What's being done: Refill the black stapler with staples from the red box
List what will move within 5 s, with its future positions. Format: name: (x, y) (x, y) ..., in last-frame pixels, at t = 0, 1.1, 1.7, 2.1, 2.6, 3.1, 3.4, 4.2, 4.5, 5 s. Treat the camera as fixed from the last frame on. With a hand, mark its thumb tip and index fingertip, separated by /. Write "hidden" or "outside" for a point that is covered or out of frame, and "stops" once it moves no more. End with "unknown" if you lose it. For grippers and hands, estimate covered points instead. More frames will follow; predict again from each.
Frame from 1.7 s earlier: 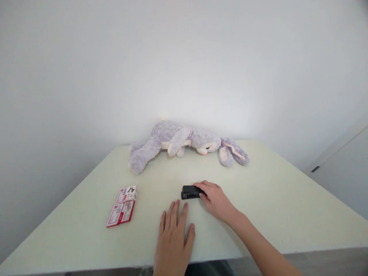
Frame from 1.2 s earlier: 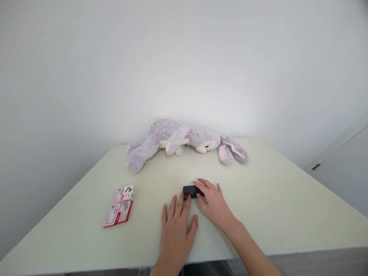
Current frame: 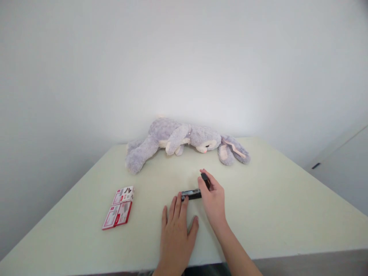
red staple box with staple picture: (123, 213) (124, 213) (173, 220) (198, 217) (200, 217) (200, 218) (200, 218) (185, 222) (194, 221) (203, 218)
strip of silver staples: hidden hidden hidden hidden (192, 216) (192, 216) (193, 216) (193, 212) (201, 213) (210, 210)
left hand: (192, 218)/(189, 198) (129, 220)/(121, 210) (169, 226)/(168, 211) (195, 225)/(195, 203) (190, 226)/(192, 210) (189, 226)/(191, 209) (189, 226)/(191, 209) (190, 227)/(191, 209) (190, 228)/(191, 208) (185, 226)/(185, 211)
right hand: (201, 178)/(201, 171) (238, 203)/(244, 195) (216, 210)/(211, 210) (209, 211)/(211, 224) (210, 213)/(214, 223) (210, 211)/(215, 223) (211, 204)/(211, 206) (197, 215)/(194, 218) (208, 214)/(208, 216) (222, 221)/(216, 208)

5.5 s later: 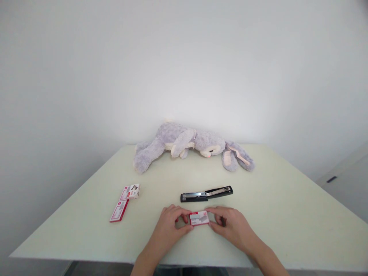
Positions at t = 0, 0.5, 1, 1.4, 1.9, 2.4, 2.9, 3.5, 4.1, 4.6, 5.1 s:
black stapler: (206, 194) (206, 194) (211, 203) (214, 208) (213, 208) (212, 209) (214, 208) (214, 208) (213, 209) (211, 208) (209, 209)
red staple box with staple picture: (199, 219) (195, 225) stops
strip of silver staples: (205, 214) (200, 216) (194, 218) (193, 214) (196, 210) (198, 210) (194, 211) hidden hidden hidden hidden
left hand: (193, 228)/(193, 217) (184, 204)/(182, 189) (190, 213)/(191, 205) (191, 221)/(193, 210) stops
right hand: (211, 223)/(205, 213) (208, 218)/(204, 211) (196, 222)/(191, 218) (194, 217)/(191, 215) (199, 211)/(196, 212) (210, 211)/(210, 210) (202, 224)/(198, 214) (221, 216)/(221, 221) (239, 198)/(232, 193) (231, 194)/(226, 190) (225, 194)/(220, 190)

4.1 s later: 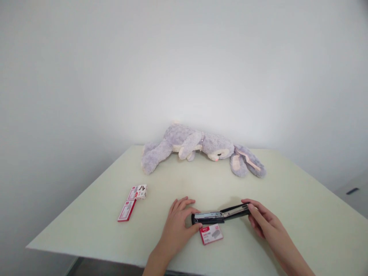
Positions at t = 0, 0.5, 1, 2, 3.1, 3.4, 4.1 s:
black stapler: (221, 215) (220, 214) (218, 215) (215, 215) (211, 215) stops
right hand: (250, 205)/(242, 200) (242, 201)/(236, 196) (236, 201)/(230, 196) (225, 202)/(223, 200) (218, 203)/(217, 201) (217, 204)/(216, 202) (212, 206)/(211, 204)

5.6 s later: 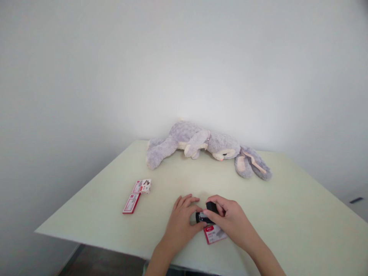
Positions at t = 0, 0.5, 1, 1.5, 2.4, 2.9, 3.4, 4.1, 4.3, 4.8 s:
black stapler: (209, 213) (206, 213) (204, 214) (204, 215) (228, 214) (214, 216) stops
red staple box with staple picture: (215, 234) (215, 234) (215, 234) (215, 234) (205, 227) (204, 222) (203, 223) (203, 222) (203, 222) hidden
red and white staple box: (131, 203) (131, 203) (131, 203) (131, 203) (131, 203) (131, 203) (131, 203) (153, 217) (169, 222) (204, 222)
left hand: (206, 227)/(205, 214) (206, 226)/(205, 214) (202, 225)/(206, 212) (201, 225)/(205, 212) (198, 233)/(218, 219) (203, 236)/(209, 205) (208, 242)/(209, 209) (155, 215)/(155, 205) (172, 231)/(169, 210) (206, 239)/(209, 218)
right hand: (207, 211)/(206, 207) (202, 213)/(204, 212) (200, 217)/(200, 213) (201, 218)/(200, 212) (226, 212)/(226, 207) (214, 213)/(209, 205) (213, 212)/(209, 206) (223, 212)/(217, 201) stops

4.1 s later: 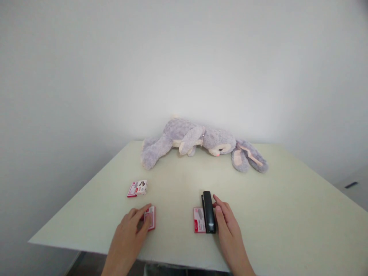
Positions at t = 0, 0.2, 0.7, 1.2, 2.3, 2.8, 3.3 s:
red and white staple box: (149, 218) (166, 222) (200, 219) (200, 219) hidden hidden hidden
red and white staple box: (132, 189) (132, 189) (132, 189) (133, 187) (202, 217) stops
small white patterned box: (142, 186) (142, 186) (142, 186) (142, 186) (142, 186) (145, 188) (191, 192)
left hand: (151, 216)/(151, 206) (168, 231)/(165, 210) (203, 236)/(205, 215) (134, 189)/(136, 179) (197, 232)/(207, 207) (142, 182)/(139, 180) (192, 190)/(190, 186)
right hand: (219, 208)/(213, 197) (219, 207)/(214, 197) (218, 209)/(213, 199) (218, 207)/(214, 198) (217, 208)/(214, 199) (210, 233)/(220, 206) (208, 231)/(213, 206)

